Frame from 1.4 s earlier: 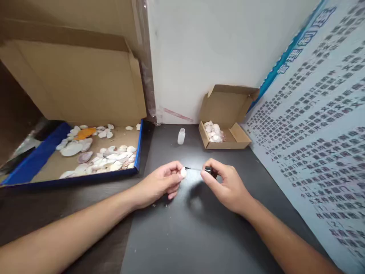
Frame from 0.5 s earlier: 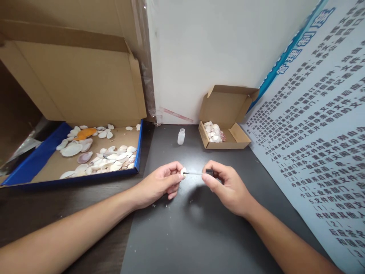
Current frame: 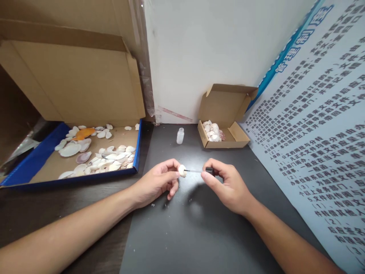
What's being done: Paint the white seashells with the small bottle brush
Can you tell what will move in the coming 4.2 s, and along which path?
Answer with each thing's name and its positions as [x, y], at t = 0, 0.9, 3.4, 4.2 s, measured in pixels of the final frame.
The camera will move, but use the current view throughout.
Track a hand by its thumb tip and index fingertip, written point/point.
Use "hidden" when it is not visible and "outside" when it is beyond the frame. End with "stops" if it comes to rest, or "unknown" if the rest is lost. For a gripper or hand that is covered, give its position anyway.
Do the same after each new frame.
small brush with black cap handle: [205, 171] [202, 174] [202, 175] [217, 160]
small white seashell: [108, 135] [108, 135] [111, 128] hidden
left hand: [184, 173]/[180, 173] [183, 177]/[181, 176] [108, 124]/[111, 129] [186, 141]/[182, 141]
right hand: [199, 174]/[206, 181] [198, 175]/[206, 182] [197, 178]/[204, 184] [216, 159]/[221, 169]

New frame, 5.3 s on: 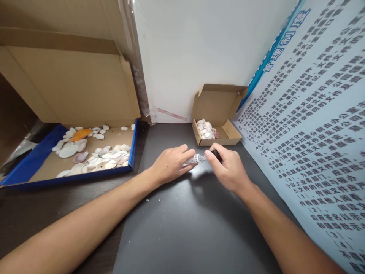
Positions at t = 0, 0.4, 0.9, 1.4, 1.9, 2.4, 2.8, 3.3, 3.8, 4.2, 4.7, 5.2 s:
small brush with black cap handle: [212, 155] [215, 153] [218, 151] [220, 150] [220, 144] [218, 144] [202, 158] [194, 162] [192, 162] [191, 166] [193, 167] [195, 166]
small translucent bottle: [194, 159] [194, 158] [193, 156] [194, 158] [183, 137] [184, 133] stops
small white seashell: hidden hidden hidden hidden hidden hidden hidden [173, 160] [174, 163] [174, 166] [176, 166] [176, 169]
left hand: [196, 163]/[189, 161] [194, 163]/[188, 160] [194, 161]/[187, 159] [194, 162]/[187, 159] [186, 143]/[181, 144] [188, 139]/[182, 138] [172, 157]/[177, 160] [178, 161]/[172, 162] [178, 169]/[173, 168] [177, 172]/[175, 169] [178, 171]/[174, 170] [180, 174]/[175, 175]
right hand: [205, 152]/[212, 162] [209, 150]/[218, 161] [216, 146]/[222, 159] [216, 144]/[222, 157] [216, 143]/[218, 152] [215, 145]/[216, 151] [200, 159]/[203, 165] [192, 163]/[192, 167] [191, 166]/[189, 169] [191, 167]/[189, 171] [190, 168]/[189, 172] [193, 169]/[193, 173]

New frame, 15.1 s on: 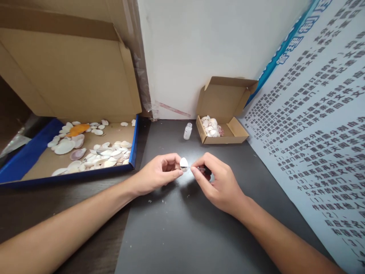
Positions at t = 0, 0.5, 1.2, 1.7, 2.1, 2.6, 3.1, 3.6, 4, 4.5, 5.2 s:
left hand: [188, 172]/[181, 171] [183, 164]/[180, 171] [184, 163]/[178, 166] [184, 164]/[174, 168] [185, 165]/[176, 168] [185, 163]/[179, 167] [185, 165]/[175, 169] stops

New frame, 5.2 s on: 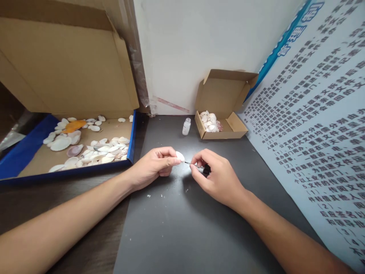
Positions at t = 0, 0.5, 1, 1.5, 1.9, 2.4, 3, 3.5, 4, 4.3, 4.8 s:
small brush with black cap handle: [201, 167] [199, 169] [202, 163] [209, 150] [213, 149] [220, 145] [232, 149] [216, 150] [211, 148] [219, 146] [228, 138]
small translucent bottle: [186, 127] [186, 127] [186, 127] [186, 127] [186, 127] [188, 125] [199, 156] [200, 165] [201, 164] [200, 162] [197, 155]
small white seashell: [180, 157] [180, 156] [181, 156] [183, 154] [190, 138] [193, 134] [201, 175] [207, 180] [208, 180] [206, 178] [201, 171]
left hand: [183, 160]/[174, 163] [182, 160]/[177, 162] [183, 162]/[178, 163] [185, 157]/[182, 160] [189, 141]/[189, 141] [193, 137]/[193, 138] [198, 177]/[203, 178] [201, 185]/[207, 185] [201, 184]/[207, 185] [200, 181]/[205, 183] [198, 173]/[201, 175]
right hand: [194, 167]/[193, 169] [193, 167]/[193, 172] [195, 163]/[196, 167] [204, 150]/[204, 154] [207, 148]/[207, 152] [213, 143]/[212, 149] [226, 148]/[228, 156] [212, 150]/[222, 157] [203, 143]/[220, 152] [214, 131]/[230, 143] [227, 122]/[236, 138]

